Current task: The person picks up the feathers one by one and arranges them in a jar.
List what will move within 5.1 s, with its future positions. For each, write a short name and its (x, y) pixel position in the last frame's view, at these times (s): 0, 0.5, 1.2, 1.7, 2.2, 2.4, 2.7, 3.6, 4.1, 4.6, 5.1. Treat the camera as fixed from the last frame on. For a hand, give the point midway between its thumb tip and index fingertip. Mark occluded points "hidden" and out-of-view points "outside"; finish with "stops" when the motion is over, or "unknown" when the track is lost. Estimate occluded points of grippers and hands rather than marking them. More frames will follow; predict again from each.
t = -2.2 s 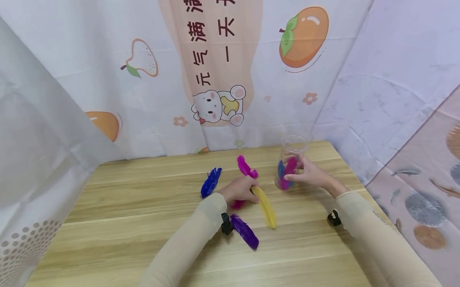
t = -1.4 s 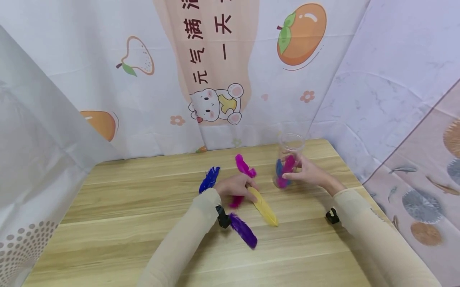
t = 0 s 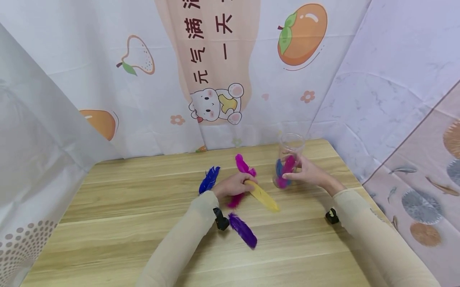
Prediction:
yellow feather: (262, 196) (260, 190) (264, 181) (252, 181) (253, 182) (252, 184) (253, 186) (258, 191) (266, 189) (272, 182) (276, 177)
left hand: (255, 188) (252, 181) (251, 172) (249, 166) (248, 167) (249, 168) (254, 168) (266, 172) (267, 168) (269, 161) (271, 157)

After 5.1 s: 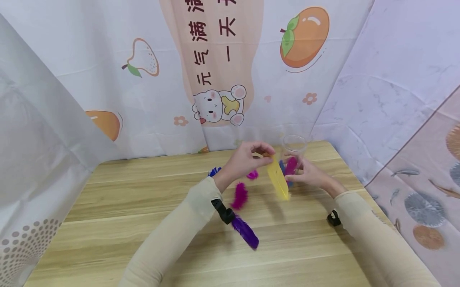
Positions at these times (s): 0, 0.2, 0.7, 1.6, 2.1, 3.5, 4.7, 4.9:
yellow feather: (277, 178) (279, 176) (279, 175) (284, 159) (285, 146) (285, 130) (294, 147) (295, 148)
left hand: (273, 158) (274, 155) (275, 152) (276, 137) (275, 124) (276, 110) (298, 128) (299, 130)

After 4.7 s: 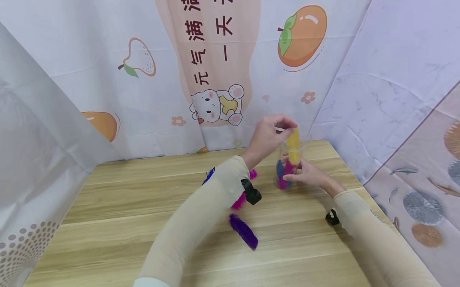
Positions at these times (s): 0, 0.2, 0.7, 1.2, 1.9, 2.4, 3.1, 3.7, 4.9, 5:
yellow feather: (293, 146) (293, 148) (293, 151) (284, 168) stops
dark blue feather: (209, 175) (209, 175) (209, 175) (209, 175) (209, 175) (209, 175) (209, 175) (209, 184) stops
left hand: (296, 127) (297, 129) (296, 131) (295, 132) (275, 146) (227, 161) (207, 179) (207, 186) (210, 188) (211, 187)

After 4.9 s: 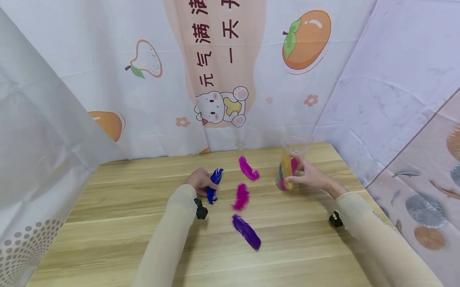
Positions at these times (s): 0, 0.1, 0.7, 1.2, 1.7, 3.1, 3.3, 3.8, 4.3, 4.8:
dark blue feather: (213, 185) (213, 185) (213, 185) (214, 185) (214, 185) (218, 182) (219, 182) (220, 184) (223, 184) (225, 184)
left hand: (214, 188) (214, 188) (214, 187) (214, 187) (215, 187) (218, 180) (219, 182) (222, 177) (224, 176) (226, 175)

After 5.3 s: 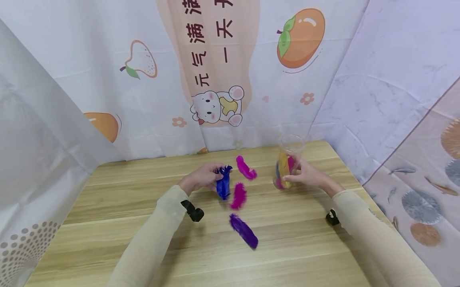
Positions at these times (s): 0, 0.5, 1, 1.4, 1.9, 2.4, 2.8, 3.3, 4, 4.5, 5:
dark blue feather: (224, 183) (223, 182) (228, 181) (236, 179) (243, 171) (253, 168) (274, 161) (285, 140) (288, 129) (293, 133) (294, 139)
left hand: (224, 174) (225, 174) (230, 173) (239, 170) (246, 160) (256, 158) (275, 148) (282, 130) (286, 122) (291, 126) (296, 129)

